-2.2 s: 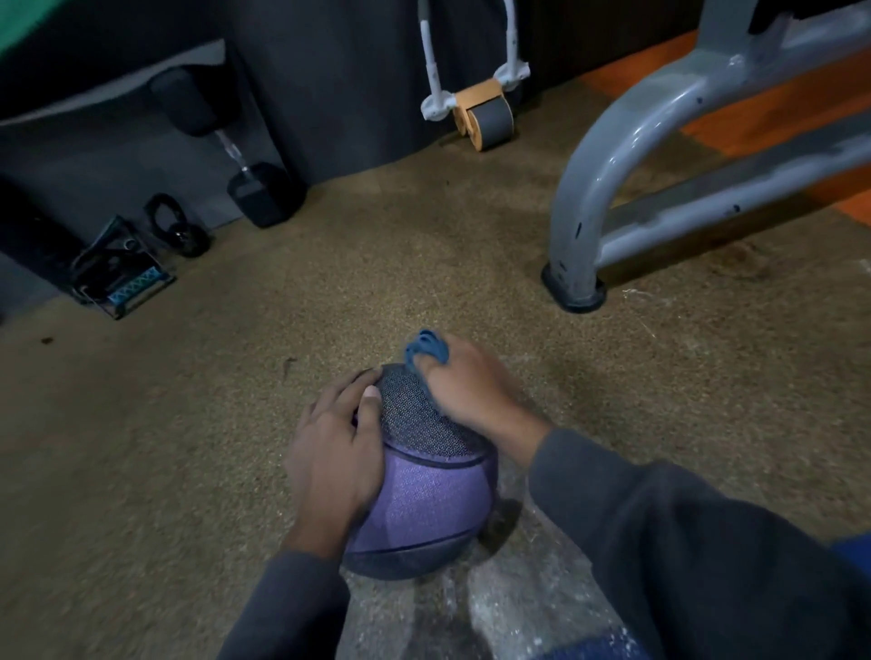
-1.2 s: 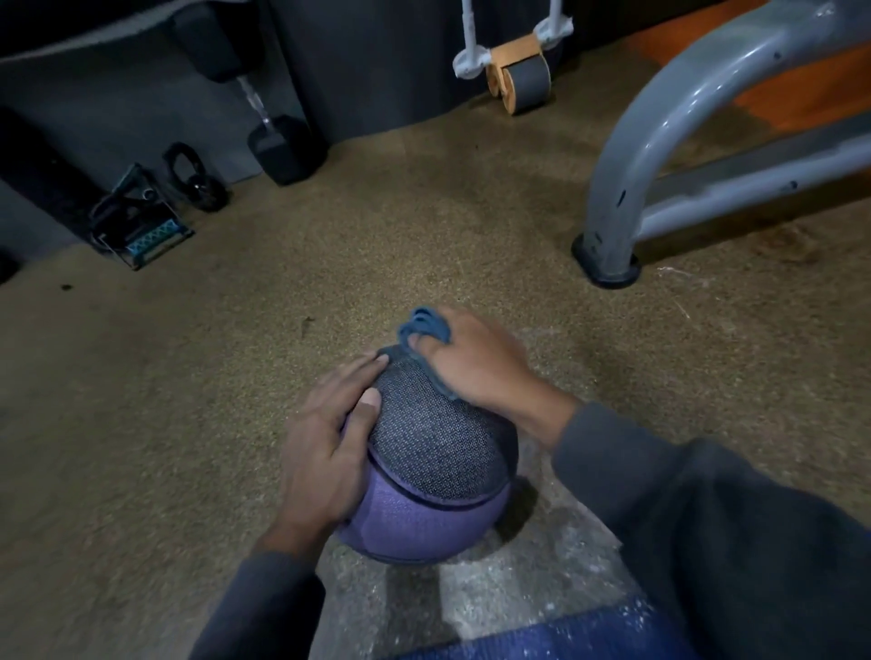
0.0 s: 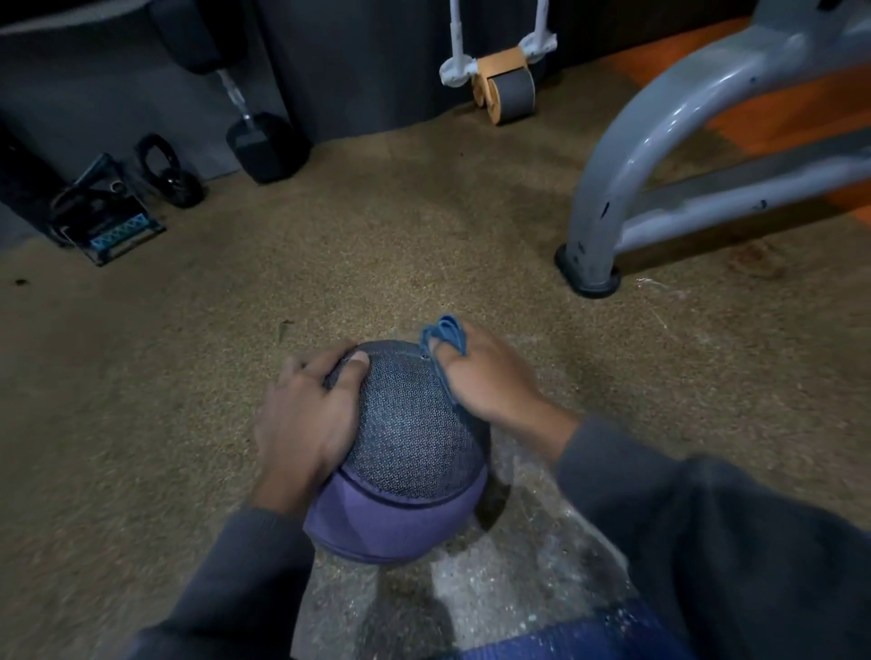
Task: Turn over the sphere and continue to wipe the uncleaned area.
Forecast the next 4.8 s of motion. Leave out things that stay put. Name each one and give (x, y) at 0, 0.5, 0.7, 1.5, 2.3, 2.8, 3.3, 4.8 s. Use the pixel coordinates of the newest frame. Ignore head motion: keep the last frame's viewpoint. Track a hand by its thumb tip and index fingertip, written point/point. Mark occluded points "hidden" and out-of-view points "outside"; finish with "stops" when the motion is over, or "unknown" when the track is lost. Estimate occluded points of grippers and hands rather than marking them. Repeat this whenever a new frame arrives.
purple and gray medicine ball: (392, 452) (390, 447) (380, 450) (375, 448) (384, 447) (376, 457) (365, 472) (396, 492)
blue cleaning cloth: (444, 340) (437, 359) (396, 427) (365, 439) (444, 417) (434, 403) (416, 407) (455, 375)
left hand: (354, 350)/(356, 337) (341, 350)/(337, 340) (337, 352)/(336, 344) (323, 353)/(326, 347) (323, 353)/(320, 344) (317, 368)/(323, 354) (313, 393)/(320, 372) (355, 401)/(376, 371)
right hand: (437, 334)/(434, 337) (428, 363)/(434, 319) (381, 464)/(380, 379) (352, 470)/(346, 388) (417, 444)/(427, 372) (418, 408)/(418, 352) (401, 410)/(396, 359) (439, 363)/(437, 384)

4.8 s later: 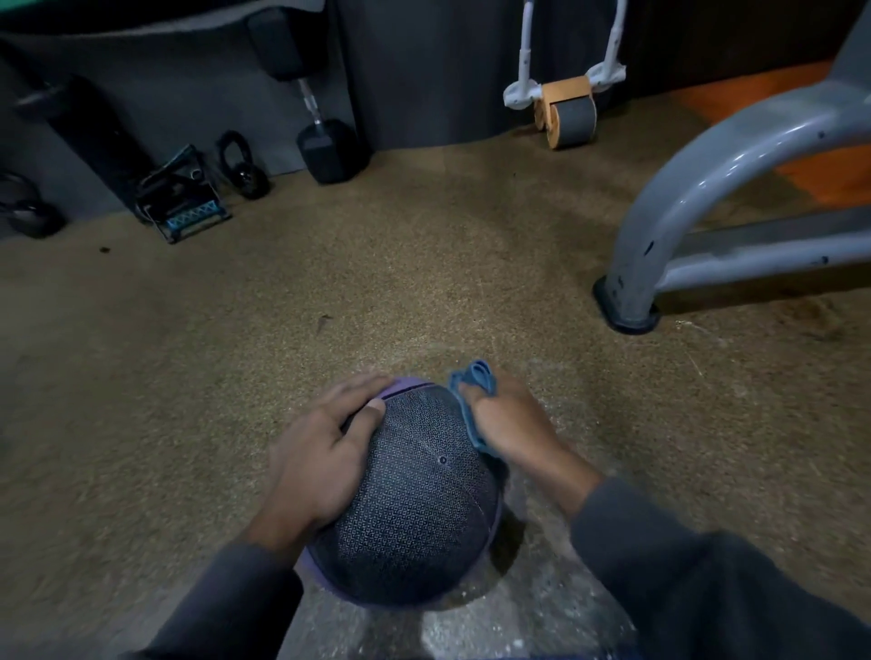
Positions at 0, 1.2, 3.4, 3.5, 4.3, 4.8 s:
purple and gray medicine ball: (401, 493) (381, 509) hidden (455, 511) (431, 544) (405, 545)
blue cleaning cloth: (474, 391) (451, 480) hidden (496, 530) (533, 536) (502, 506)
left hand: (376, 401)/(399, 376) (395, 401)/(387, 374) unknown
right hand: (460, 377)/(455, 397) (429, 476)/(436, 417) unknown

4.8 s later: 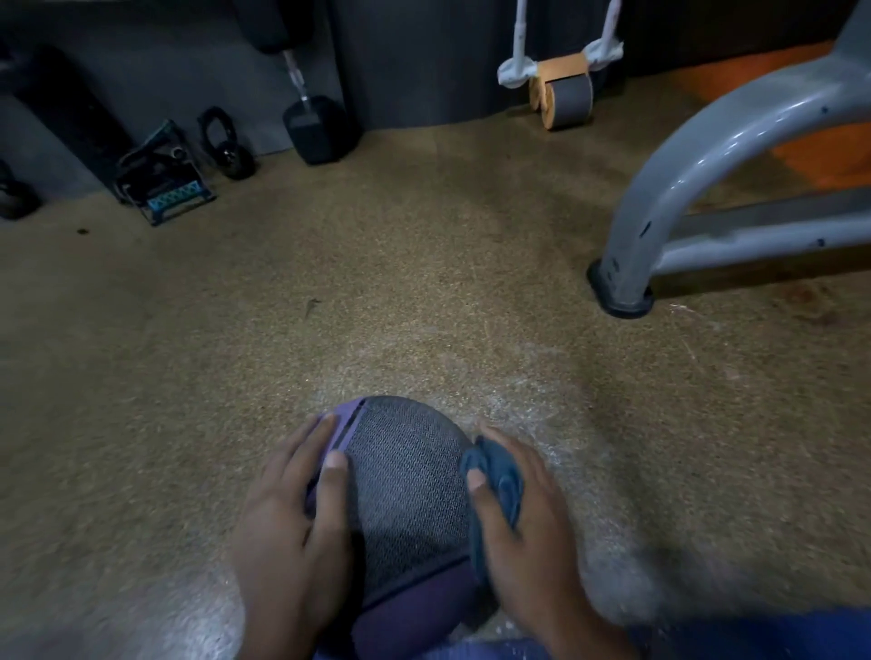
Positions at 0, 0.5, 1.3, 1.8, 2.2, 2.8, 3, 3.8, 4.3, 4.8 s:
purple and gray medicine ball: (395, 531) (391, 502) (404, 505) (407, 501) (418, 490) (413, 481) (393, 478) (392, 487) (392, 480) (429, 466)
blue cleaning cloth: (495, 490) (481, 473) (453, 381) (474, 377) (512, 488) (509, 468) (436, 443) (449, 372) (491, 484) (515, 543)
left hand: (332, 457)/(339, 411) (331, 411)/(344, 381) (368, 415)/(385, 386) (380, 401)/(389, 378) (384, 387)/(391, 371) (383, 387)/(387, 370) (387, 391)/(388, 369) (386, 375)/(374, 358) (386, 357)/(367, 354) (469, 368)/(423, 348)
right hand: (466, 473)/(470, 423) (459, 462)/(464, 409) (437, 378)/(432, 368) (457, 364)/(455, 374) (475, 488)/(501, 418) (469, 476)/(486, 415) (394, 475)/(406, 385) (427, 370)/(428, 357) (482, 459)/(488, 418) (541, 483)/(500, 467)

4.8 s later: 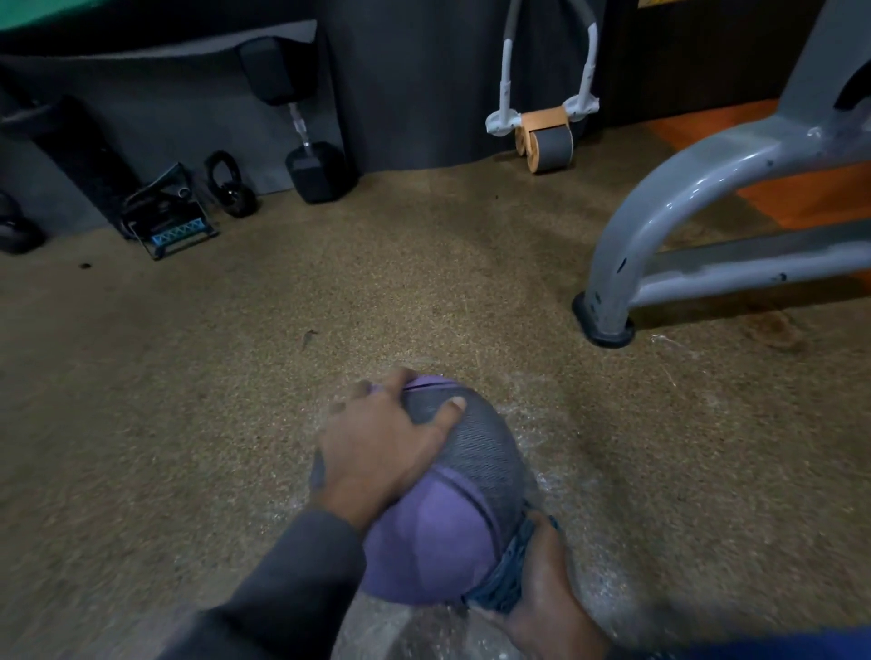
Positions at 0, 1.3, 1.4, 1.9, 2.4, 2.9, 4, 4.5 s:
purple and gray medicine ball: (422, 491) (403, 513) (406, 513) (400, 520) (382, 537) (386, 538) (357, 501) (346, 500)
blue cleaning cloth: (506, 569) (437, 412) (483, 425) (512, 466) (489, 463) (468, 436) (347, 408) (358, 462)
left hand: (459, 394)/(416, 376) (374, 407)/(372, 387) (385, 407)/(377, 388) (386, 431)/(385, 401) (369, 473)/(380, 421) (360, 450)/(366, 419) (320, 424)/(339, 393) (326, 423)/(347, 390)
right hand: (531, 508)/(491, 493) (415, 409)/(416, 371) (471, 412)/(465, 392) (501, 452)/(490, 453) (475, 454)/(471, 424) (452, 425)/(447, 422) (335, 410)/(342, 366) (344, 485)/(342, 406)

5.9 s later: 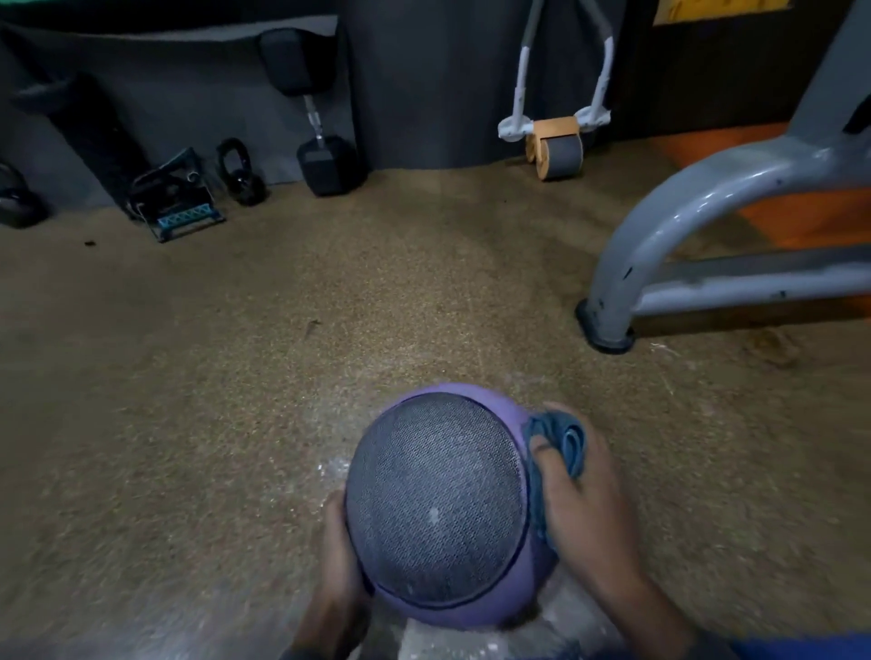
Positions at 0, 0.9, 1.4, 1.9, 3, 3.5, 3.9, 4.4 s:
purple and gray medicine ball: (453, 505) (435, 494) (430, 477) (426, 473) (431, 476) (422, 487) (419, 496) (416, 480)
blue cleaning cloth: (555, 452) (445, 446) (500, 377) (508, 407) (506, 529) (512, 448) (501, 446) (559, 436)
left hand: (349, 479)/(392, 473) (404, 402)/(405, 389) (422, 406)/(431, 370) (413, 399)/(424, 371) (432, 391)/(417, 360) (432, 423)/(427, 380) (419, 435)/(422, 387) (410, 409)/(412, 369)
right hand: (539, 434)/(547, 402) (426, 481)/(418, 397) (485, 372)/(482, 388) (488, 406)/(493, 387) (480, 516)/(500, 466) (495, 439)/(499, 394) (487, 426)/(488, 391) (542, 414)/(553, 397)

